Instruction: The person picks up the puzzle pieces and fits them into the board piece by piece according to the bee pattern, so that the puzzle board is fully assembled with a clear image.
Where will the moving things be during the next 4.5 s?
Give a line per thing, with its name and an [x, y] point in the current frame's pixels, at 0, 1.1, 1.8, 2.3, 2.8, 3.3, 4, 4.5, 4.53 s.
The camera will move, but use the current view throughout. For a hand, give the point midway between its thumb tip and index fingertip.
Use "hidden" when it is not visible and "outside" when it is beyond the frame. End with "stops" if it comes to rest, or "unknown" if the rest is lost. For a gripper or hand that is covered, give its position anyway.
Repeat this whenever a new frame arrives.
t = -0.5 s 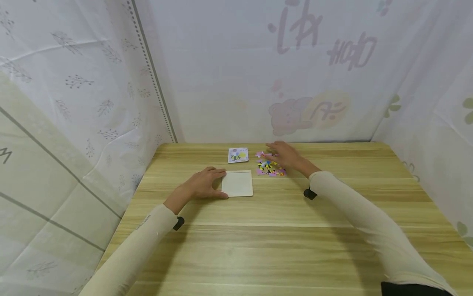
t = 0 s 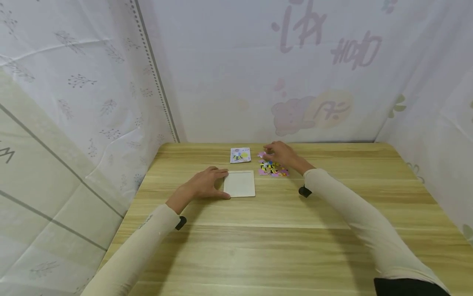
pink corner puzzle piece: [262, 155] [259, 155] [256, 156] [252, 161] [245, 170] [238, 175] [233, 177] stops
right hand: [259, 153] [253, 155] [251, 154] [248, 158] [240, 168] [232, 173] [227, 176] stops

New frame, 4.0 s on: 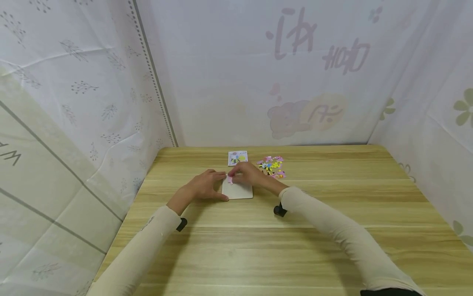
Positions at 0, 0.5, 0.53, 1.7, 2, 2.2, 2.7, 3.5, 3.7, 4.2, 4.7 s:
right hand: [225, 178] [223, 179] [223, 178] [236, 171] [250, 164] [257, 160] [263, 158] [264, 160] [264, 160] [263, 156] [258, 160]

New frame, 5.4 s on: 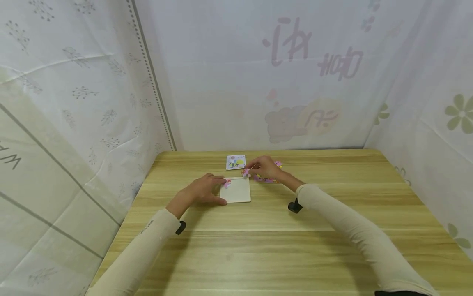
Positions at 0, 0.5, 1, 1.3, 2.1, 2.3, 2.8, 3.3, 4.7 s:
pink edge puzzle piece: [246, 173] [240, 177] [235, 181] stops
right hand: [242, 171] [236, 174] [231, 179] [230, 181] [229, 183] [228, 184] [229, 184] [229, 183] [244, 173]

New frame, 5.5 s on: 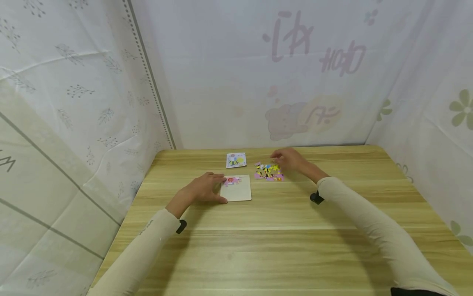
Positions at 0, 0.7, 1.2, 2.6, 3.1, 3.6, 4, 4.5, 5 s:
pink and yellow corner puzzle piece: [278, 160] [280, 162] [281, 165] [265, 168] [257, 172] [249, 177] [245, 180] stops
right hand: [268, 160] [275, 162] [278, 164] [261, 170] [253, 173] [246, 178] [241, 181] [237, 183] [237, 183]

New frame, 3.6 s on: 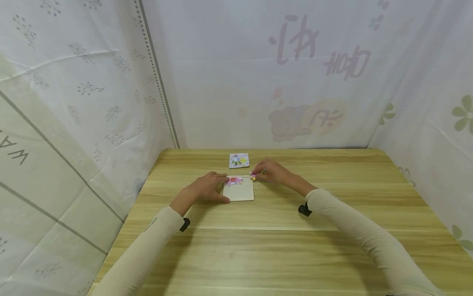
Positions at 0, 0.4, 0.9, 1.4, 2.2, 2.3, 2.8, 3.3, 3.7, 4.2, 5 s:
right hand: [249, 178] [245, 181] [240, 183] [240, 183] [239, 182] [240, 182] [239, 182] [239, 182] [241, 180] [252, 167] [254, 166]

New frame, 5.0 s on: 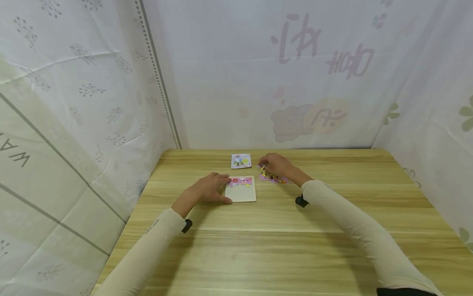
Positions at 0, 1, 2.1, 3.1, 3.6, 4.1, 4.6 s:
puzzle piece with black markings: [262, 167] [253, 173] [233, 187] stops
right hand: [256, 167] [248, 175] [228, 188] [225, 191] stops

